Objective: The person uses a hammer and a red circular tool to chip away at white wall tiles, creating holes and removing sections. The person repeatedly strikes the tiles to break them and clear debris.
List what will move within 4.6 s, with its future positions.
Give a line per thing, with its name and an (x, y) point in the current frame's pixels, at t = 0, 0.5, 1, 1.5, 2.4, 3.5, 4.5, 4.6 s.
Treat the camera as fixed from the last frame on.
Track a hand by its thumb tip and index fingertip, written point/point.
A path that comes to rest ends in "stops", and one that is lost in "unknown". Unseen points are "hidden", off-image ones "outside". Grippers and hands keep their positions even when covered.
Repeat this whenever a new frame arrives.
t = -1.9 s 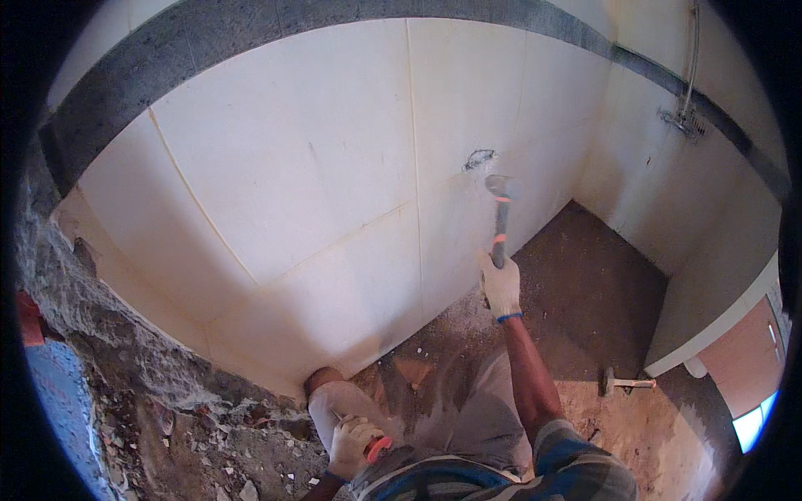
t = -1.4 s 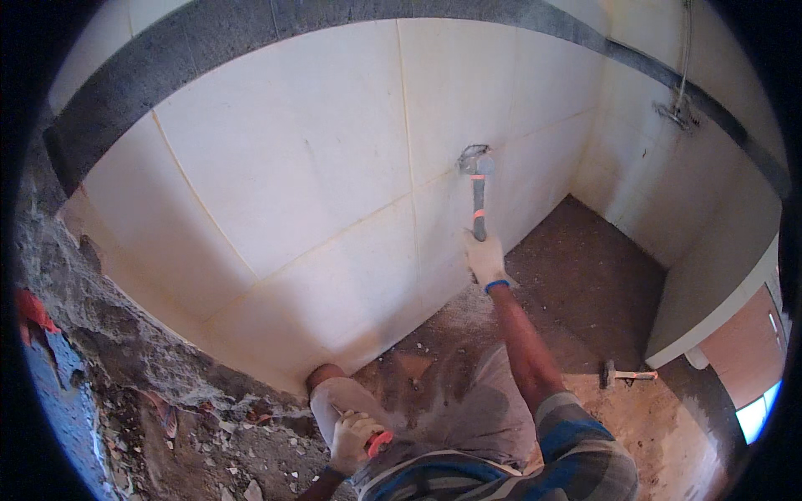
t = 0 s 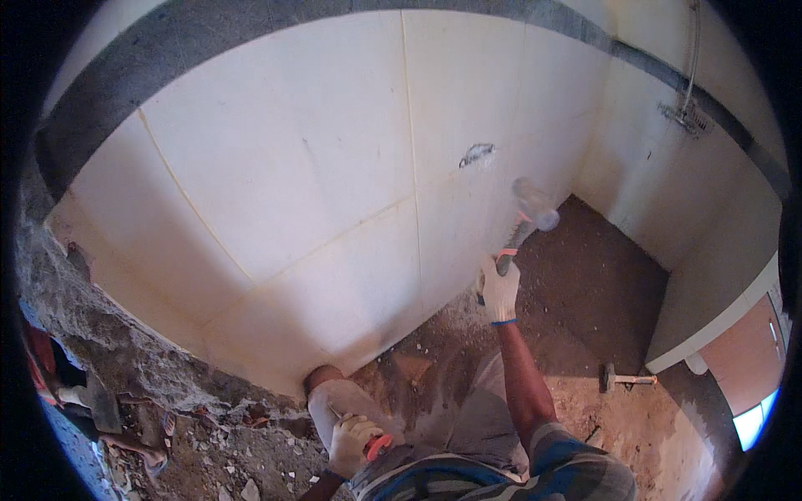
sledgehammer with black and orange handle: (520, 232) (504, 205) (479, 201) (559, 250) (478, 202) (613, 278) (478, 202) (491, 209)
right hand: (484, 254)/(484, 267) (479, 237)/(480, 250) (464, 234)/(469, 249) (493, 233)/(496, 243) (459, 239)/(466, 255) (537, 230)/(536, 245) (487, 231)/(486, 243) (469, 245)/(472, 257)

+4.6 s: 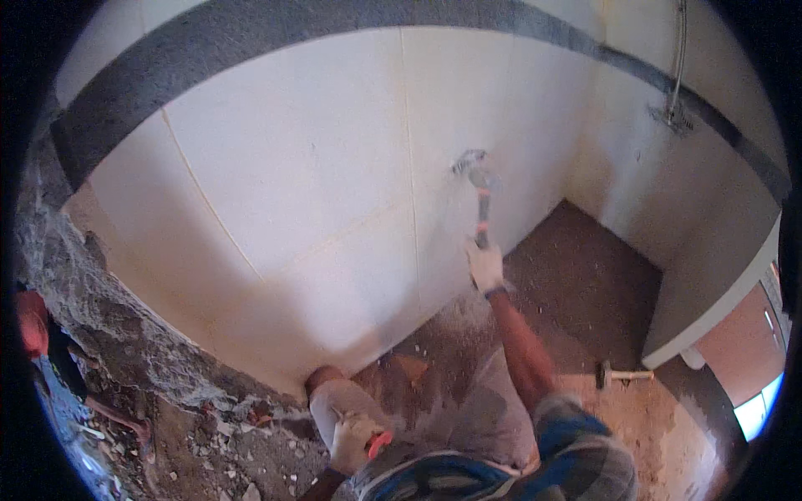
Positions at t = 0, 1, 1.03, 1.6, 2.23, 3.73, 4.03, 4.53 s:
sledgehammer with black and orange handle: (484, 208) (533, 240) (546, 244) (493, 230) (620, 329) (564, 264) (523, 241) (567, 267)
right hand: (463, 243)/(467, 254) (490, 241)/(489, 254) (495, 237)/(494, 250) (479, 262)/(486, 276) (561, 259)/(554, 256) (514, 256)/(512, 270) (482, 233)/(483, 238) (515, 252)/(512, 262)

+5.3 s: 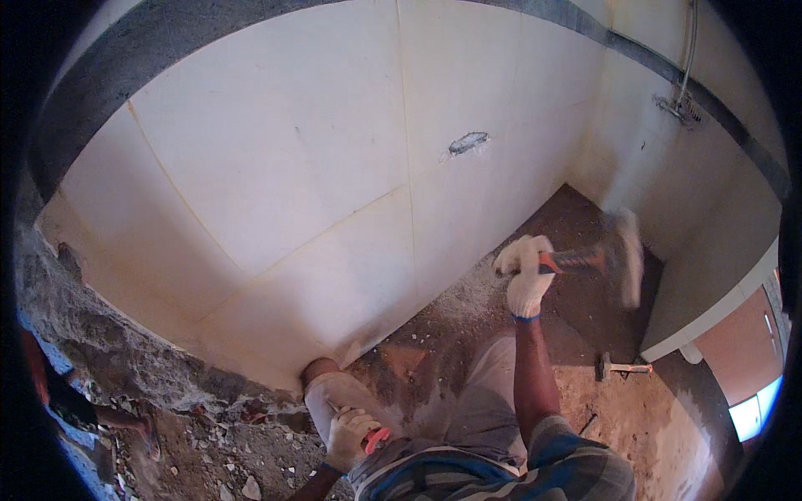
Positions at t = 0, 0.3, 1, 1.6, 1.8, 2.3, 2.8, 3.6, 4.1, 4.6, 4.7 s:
sledgehammer with black and orange handle: (579, 261) (525, 236) (546, 245) (575, 281) (480, 200) (563, 263) (519, 206) (552, 227) (491, 209) (462, 202) (468, 211)
right hand: (525, 242)/(519, 258) (472, 214)/(470, 224) (494, 223)/(491, 231) (505, 232)/(505, 242) (465, 226)/(467, 234) (497, 223)/(496, 231) (486, 226)/(491, 238) (494, 216)/(494, 227) (468, 234)/(470, 247) (452, 238)/(461, 250) (459, 242)/(469, 254)

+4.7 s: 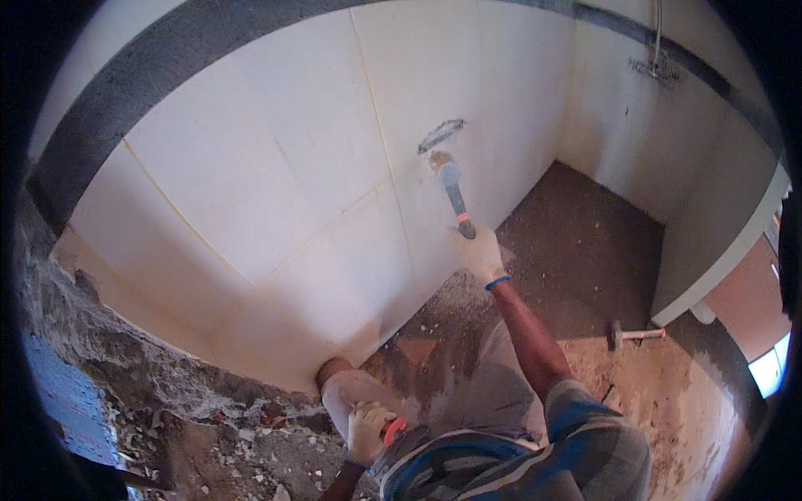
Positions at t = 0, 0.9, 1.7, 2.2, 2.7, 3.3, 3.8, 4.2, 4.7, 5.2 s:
sledgehammer with black and orange handle: (455, 198) (453, 250) (426, 376) (425, 375) (425, 375) (427, 376) (426, 376) (436, 376) (449, 380) (446, 335)
chisel with red circular guard: (391, 430) (388, 430) (380, 433) (380, 432) (383, 432) (385, 433) (376, 374) (439, 106) (457, 100) (455, 102)
left hand: (397, 434)/(394, 417) (392, 435)/(392, 416) (388, 438)/(386, 419) (385, 434)/(385, 417) (389, 436)/(386, 417) (393, 438)/(390, 418) (382, 380)/(378, 362) (444, 137)/(434, 118) (465, 119)/(453, 106) (466, 120)/(453, 110)
right hand: (450, 229)/(461, 239) (451, 289)/(458, 301) (445, 380)/(442, 375) (444, 383)/(441, 375) (445, 380)/(442, 375) (445, 382)/(444, 375) (446, 379)/(442, 375) (447, 378)/(447, 370) (465, 382)/(463, 376) (463, 354)/(465, 342)

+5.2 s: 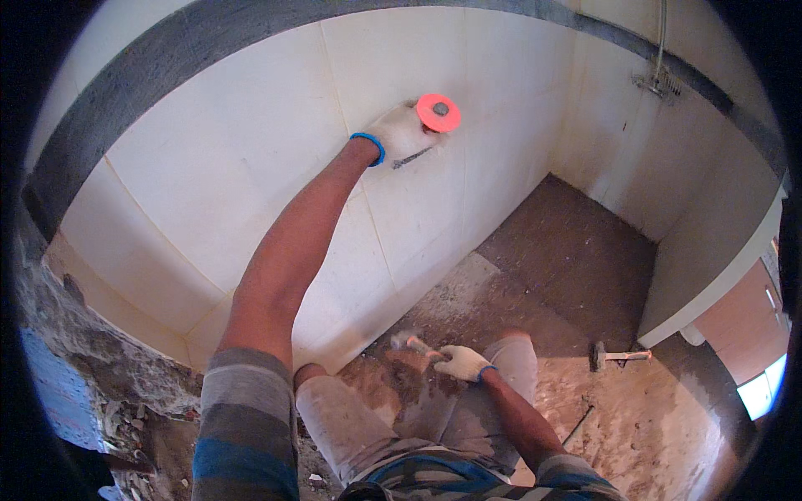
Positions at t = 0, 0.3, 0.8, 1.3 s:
sledgehammer with black and orange handle: (421, 348) (491, 241) (478, 125) (486, 117)
right hand: (436, 368)/(441, 356) (488, 291)/(497, 265) (489, 164)/(488, 174) (492, 163)/(490, 168)

